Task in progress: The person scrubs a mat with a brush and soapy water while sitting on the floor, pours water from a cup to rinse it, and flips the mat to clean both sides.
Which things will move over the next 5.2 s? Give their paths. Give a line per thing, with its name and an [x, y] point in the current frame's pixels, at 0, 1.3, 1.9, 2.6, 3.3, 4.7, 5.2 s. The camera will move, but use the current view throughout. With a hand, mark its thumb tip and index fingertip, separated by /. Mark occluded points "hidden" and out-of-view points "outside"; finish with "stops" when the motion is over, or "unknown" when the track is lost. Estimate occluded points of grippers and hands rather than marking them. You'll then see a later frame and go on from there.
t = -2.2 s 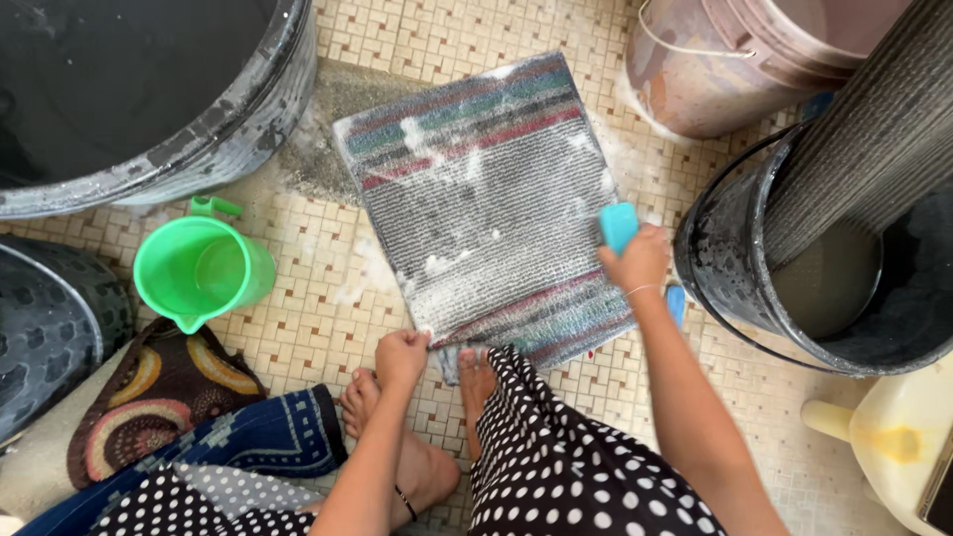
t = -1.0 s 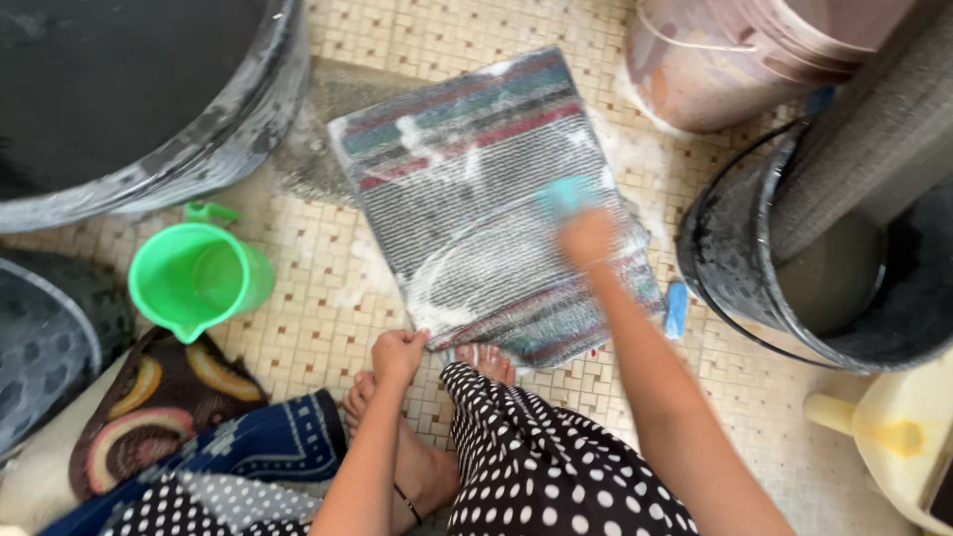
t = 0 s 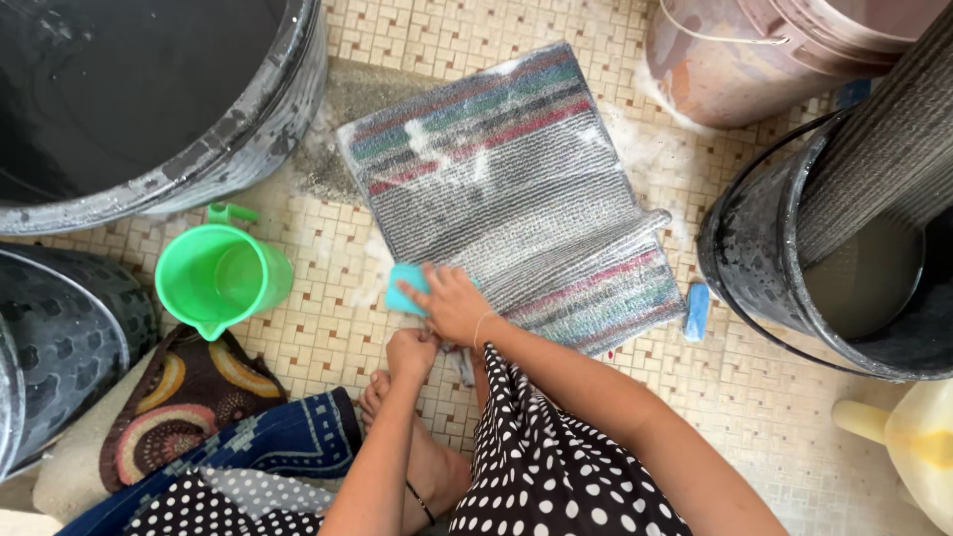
turquoise scrub brush: [410, 290] [489, 274] [453, 283] [415, 254] [442, 210] [563, 187] [595, 168]
left hand: [441, 335]/[430, 352] [491, 305]/[472, 258] [451, 299]/[419, 255] [419, 279]/[390, 249] [451, 247]/[419, 199] [466, 312]/[413, 255] [465, 312]/[413, 257]
right hand: [445, 299]/[428, 274] [547, 304]/[539, 277] [551, 301]/[542, 284] [556, 304]/[546, 288] [555, 299]/[548, 285] [554, 230]/[569, 214] [570, 204]/[596, 177]

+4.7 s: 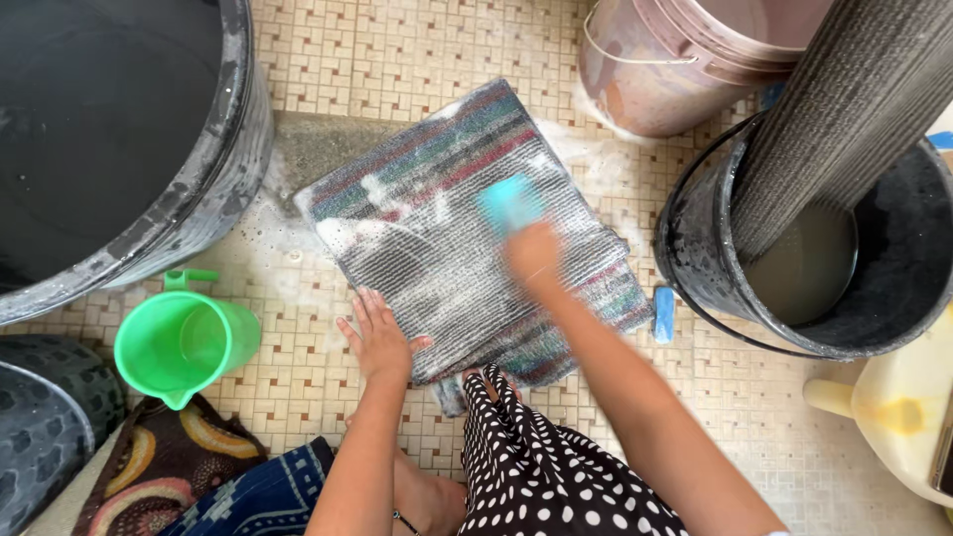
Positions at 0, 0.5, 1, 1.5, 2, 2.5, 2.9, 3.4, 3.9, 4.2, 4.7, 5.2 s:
striped mat with beige backing: [469, 246] [466, 238] [465, 239] [469, 236] [472, 264] [476, 272] [475, 260] [471, 256] [483, 265] [482, 256] stops
turquoise scrub brush: [511, 207] [538, 186] [583, 179] [492, 182] [518, 251] [519, 258] [393, 302] [354, 342] [412, 284] [430, 295] [338, 234] [392, 304]
left hand: [431, 341]/[372, 292] [430, 341]/[372, 294] [430, 342]/[374, 297] [431, 343]/[372, 298] [439, 374]/[384, 331] [420, 360]/[381, 317] [413, 360]/[383, 326] [396, 388]/[392, 358] [411, 346]/[398, 311] [435, 328]/[428, 269] [366, 272]/[328, 248] [386, 340]/[363, 291]
right hand: [508, 249]/[520, 232] [519, 223]/[540, 195] [542, 205]/[566, 168] [482, 228]/[477, 186] [521, 286]/[521, 235] [515, 289]/[523, 242] [424, 329]/[409, 285] [395, 345]/[375, 313] [440, 306]/[426, 264] [451, 367]/[449, 346] [458, 382]/[457, 366] [456, 377]/[458, 364]

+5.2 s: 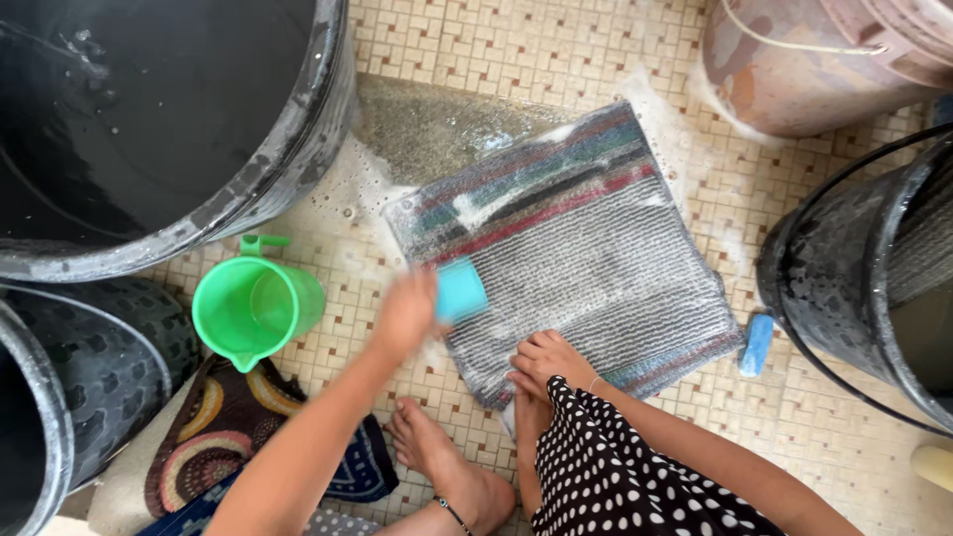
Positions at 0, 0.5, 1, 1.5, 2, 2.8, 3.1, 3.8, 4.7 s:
striped mat with beige backing: [563, 256] [567, 261] [566, 257] [562, 259] [557, 264] [564, 261] [551, 262] [551, 276] [560, 278]
turquoise scrub brush: [454, 292] [469, 345] [450, 276] [411, 207] [383, 200] [422, 211] [454, 287] [609, 220] [454, 293]
left hand: [443, 327]/[426, 275] [450, 360]/[438, 308] [445, 313]/[422, 266] [417, 251]/[388, 211] [399, 240]/[365, 200] [409, 250]/[398, 200] [452, 317]/[439, 265] [468, 355]/[431, 287] [468, 360]/[432, 302]
right hand: [511, 379]/[514, 364] [512, 378]/[516, 366] [513, 379]/[517, 367] [512, 376]/[514, 364] [512, 377]/[513, 366] [507, 363]/[514, 354] [474, 326]/[445, 273] [583, 265]/[608, 218] [486, 326]/[472, 279]

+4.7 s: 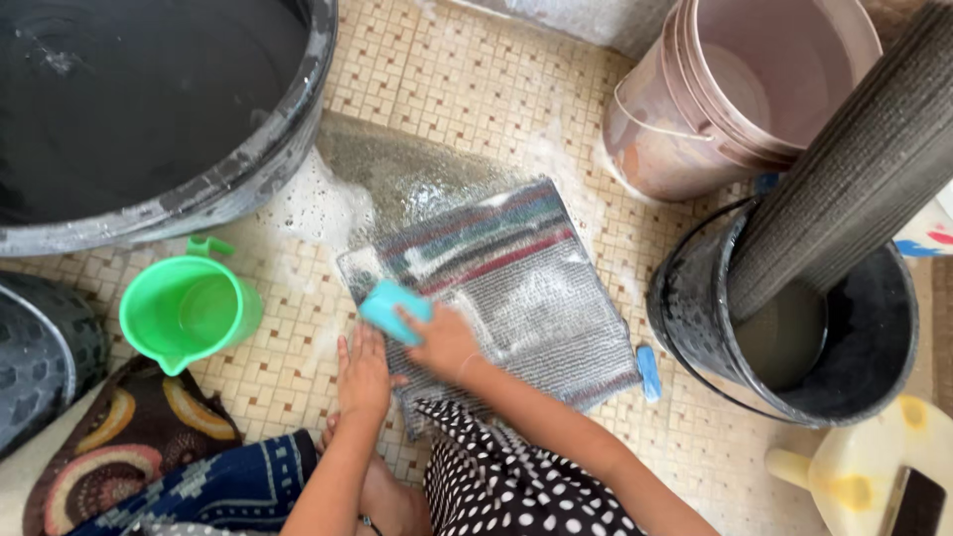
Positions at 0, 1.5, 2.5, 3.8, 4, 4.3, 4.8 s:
striped mat with beige backing: [491, 302] [488, 310] [488, 310] [486, 308] [488, 307] [484, 295] [471, 291]
turquoise scrub brush: [396, 313] [429, 235] [541, 214] [553, 218] [544, 284] [524, 248] [524, 229]
left hand: [405, 380]/[373, 323] [403, 383]/[378, 327] [398, 383]/[378, 325] [436, 378]/[395, 326] [451, 379]/[409, 322] [430, 344]/[397, 286] [472, 371]/[480, 337]
right hand: [425, 344]/[414, 300] [423, 277]/[428, 265] [509, 237]/[531, 204] [543, 247]/[560, 215] [537, 310]/[551, 269] [519, 285]/[528, 242] [519, 264]/[525, 220]

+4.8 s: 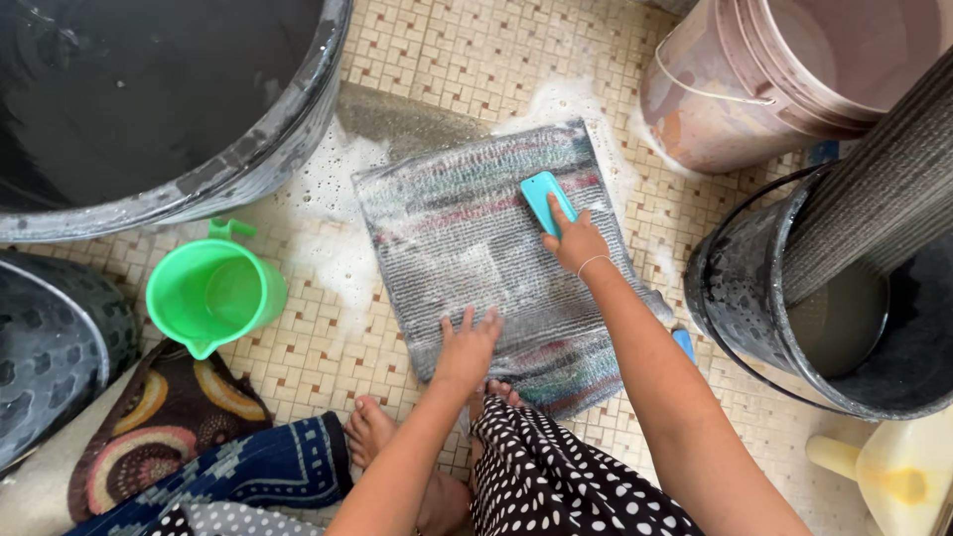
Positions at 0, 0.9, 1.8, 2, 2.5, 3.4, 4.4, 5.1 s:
striped mat with beige backing: [491, 268] [421, 264] [424, 255] [415, 252] [411, 256] [414, 248] [423, 249] [410, 251]
turquoise scrub brush: [548, 203] [568, 219] [589, 196] [506, 290] [485, 269] [601, 240] [655, 324] [655, 324]
left hand: [492, 350]/[500, 316] [489, 343]/[482, 309] [481, 343]/[481, 312] [484, 346]/[481, 309] [480, 344]/[479, 311] [476, 336]/[476, 303] [441, 259]/[434, 236] [415, 356]/[415, 341]
right hand: [542, 239]/[549, 193] [550, 258]/[562, 216] [571, 231]/[585, 193] [525, 310]/[518, 264] [499, 301]/[492, 254] [580, 265]/[606, 231] [543, 285]/[554, 299] [518, 233]/[510, 234]

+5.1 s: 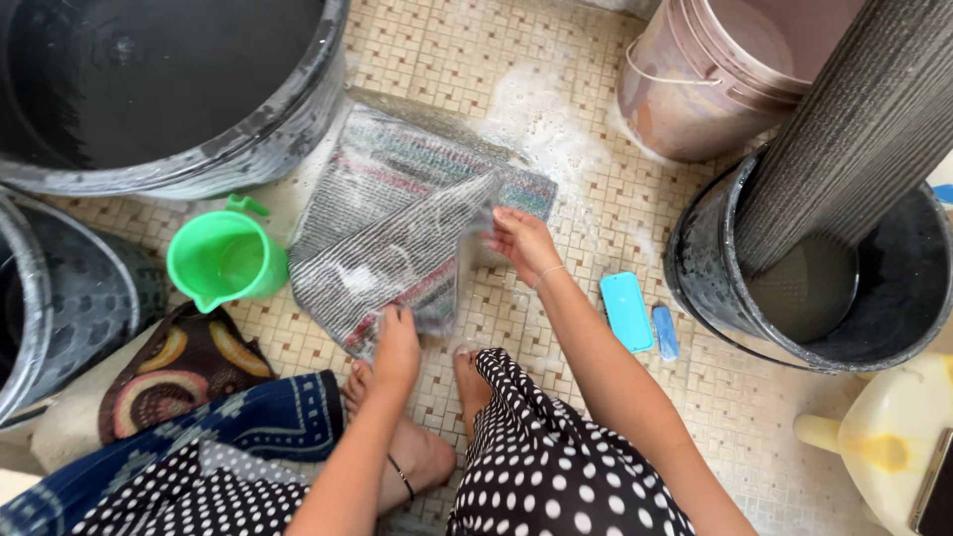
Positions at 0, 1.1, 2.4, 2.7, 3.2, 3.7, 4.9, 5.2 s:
striped mat with beige backing: [402, 231] [419, 194] [454, 204] [462, 201] [460, 199] [459, 197] [483, 177] [478, 169]
left hand: [407, 329]/[407, 316] [358, 133]/[357, 94] [336, 290]/[318, 287] [290, 257]/[316, 261] [306, 236]/[285, 229] [367, 290]/[330, 254] [419, 310]/[392, 261] [413, 310]/[391, 264]
right hand: [497, 213]/[492, 216] [487, 242]/[487, 251] [500, 277]/[511, 239] [537, 250]/[544, 214] [543, 253]/[550, 217] [545, 255]/[554, 219] [620, 271]/[623, 252] [674, 328]/[682, 307]

